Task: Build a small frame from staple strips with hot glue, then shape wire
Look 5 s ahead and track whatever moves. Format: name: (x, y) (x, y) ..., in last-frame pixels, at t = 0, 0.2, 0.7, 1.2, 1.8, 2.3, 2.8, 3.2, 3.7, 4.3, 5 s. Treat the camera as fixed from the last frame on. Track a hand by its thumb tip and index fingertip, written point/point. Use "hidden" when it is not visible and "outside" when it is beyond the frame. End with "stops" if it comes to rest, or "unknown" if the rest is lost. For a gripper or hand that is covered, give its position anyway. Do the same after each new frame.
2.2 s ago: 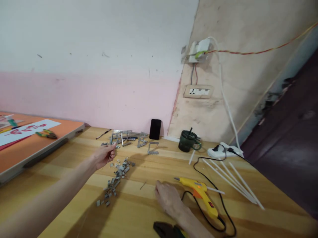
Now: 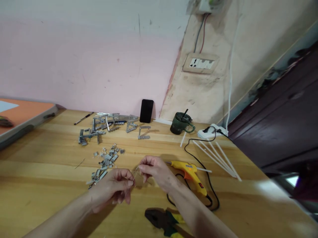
long thin metal wire: (132, 180) (126, 192) (134, 180) (134, 184) (135, 184) (132, 189) (128, 193) (128, 192) (131, 190) (133, 198) (133, 199)
left hand: (137, 180)/(133, 184) (137, 179)/(132, 184) (139, 180)/(133, 182) (141, 179)/(134, 183) (140, 183)/(134, 184) (141, 182)/(134, 184) (140, 180)/(134, 182) (138, 177)/(133, 182) (138, 178)/(138, 183) (134, 186)/(140, 186) (135, 188)/(139, 195)
right hand: (138, 167)/(141, 168) (138, 168)/(141, 168) (143, 171)/(143, 169) (142, 171)/(141, 171) (141, 172)/(143, 173) (141, 174)/(142, 175) (141, 176)/(139, 180) (138, 185)/(130, 189) (139, 182)/(133, 188) (136, 188)/(134, 186) (137, 190)/(139, 190)

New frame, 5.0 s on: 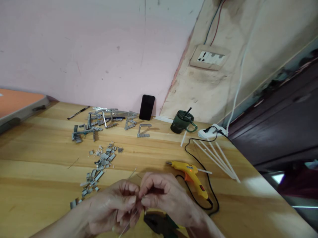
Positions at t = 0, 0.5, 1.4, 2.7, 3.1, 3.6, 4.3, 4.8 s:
long thin metal wire: (134, 213) (136, 216) (137, 210) (139, 209) (139, 211) (141, 208) (141, 215) (142, 215)
left hand: (137, 200)/(140, 205) (136, 214)/(141, 216) (140, 205)/(140, 205) (143, 206)/(141, 206) (143, 205)/(143, 206) (142, 205)/(145, 209) (145, 216)/(142, 212) (151, 210)/(144, 210)
right hand: (139, 203)/(141, 202) (139, 211)/(141, 209) (140, 204)/(141, 202) (141, 202)/(143, 204) (139, 196)/(144, 200) (145, 196)/(148, 199) (151, 204)/(153, 211) (147, 201)/(152, 208)

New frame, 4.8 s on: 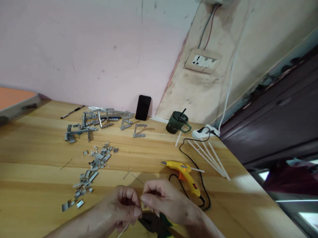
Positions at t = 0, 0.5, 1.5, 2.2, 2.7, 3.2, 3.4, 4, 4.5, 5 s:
long thin metal wire: (136, 214) (138, 208) (140, 207) (139, 198) (138, 194) (139, 193) (140, 192) (140, 199) (138, 215) (139, 202)
left hand: (145, 208)/(138, 209) (146, 206)/(135, 211) (143, 206)/(137, 207) (136, 198)/(136, 205) (139, 191)/(133, 200) (143, 193)/(136, 198) (138, 192)/(136, 201) (135, 198)/(140, 204) (138, 215)/(137, 216) (132, 200)/(135, 208)
right hand: (142, 200)/(146, 207) (142, 204)/(146, 208) (139, 199)/(145, 206) (143, 187)/(145, 204) (141, 190)/(141, 207) (141, 186)/(146, 205) (142, 185)/(143, 203) (141, 196)/(147, 207) (143, 208)/(147, 223) (146, 195)/(143, 215)

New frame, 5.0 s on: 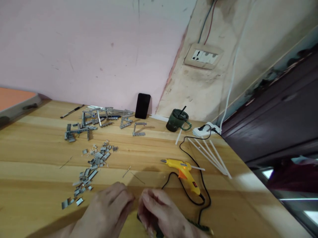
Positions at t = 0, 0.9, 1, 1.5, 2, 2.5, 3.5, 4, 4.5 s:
long thin metal wire: (136, 200) (132, 216) (133, 209) (133, 202) (132, 206) (85, 170) (120, 165) (130, 176) (133, 178)
pliers with yellow-green handles: (158, 229) (158, 229) (158, 229) (158, 229) (158, 229) (159, 223) hidden hidden (152, 206)
left hand: (129, 198)/(132, 207) (130, 218)/(129, 215) (130, 212)/(129, 210) (129, 208)/(129, 207) (135, 213)/(129, 212) (91, 139)/(88, 137) (116, 165)/(121, 165) (127, 175)/(131, 176) (128, 179)/(133, 184)
right hand: (143, 193)/(141, 213) (137, 213)/(137, 220) (137, 207)/(135, 211) (136, 195)/(136, 207) (133, 199)/(136, 208) (168, 237)/(165, 216) unknown

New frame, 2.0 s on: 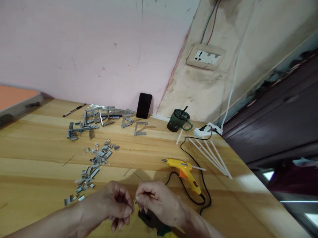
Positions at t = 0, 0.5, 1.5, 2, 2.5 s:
long thin metal wire: (134, 204) (88, 167) (122, 163) (132, 174) (135, 176)
pliers with yellow-green handles: (159, 224) (160, 220) hidden hidden (154, 203)
left hand: (136, 210)/(131, 209) (94, 137)/(91, 135) (119, 163)/(123, 163) (129, 173)/(133, 174) (131, 176)/(135, 182)
right hand: (135, 196)/(138, 206) (168, 234)/(166, 215) unknown

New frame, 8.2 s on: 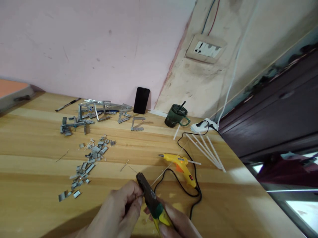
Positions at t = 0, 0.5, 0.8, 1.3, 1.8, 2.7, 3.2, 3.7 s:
long thin metal wire: (153, 184) (153, 179) (153, 180) (161, 183) (161, 180) (166, 179) (166, 178) (157, 182)
pliers with yellow-green handles: hidden hidden hidden (159, 207) (159, 187) (157, 190) stops
left hand: (144, 197)/(143, 207) (146, 191)/(142, 202) (145, 192)/(142, 203) (149, 193)/(147, 205) (160, 184)/(153, 192) (158, 191)/(150, 190) (157, 190)/(149, 191) (155, 186)/(149, 188)

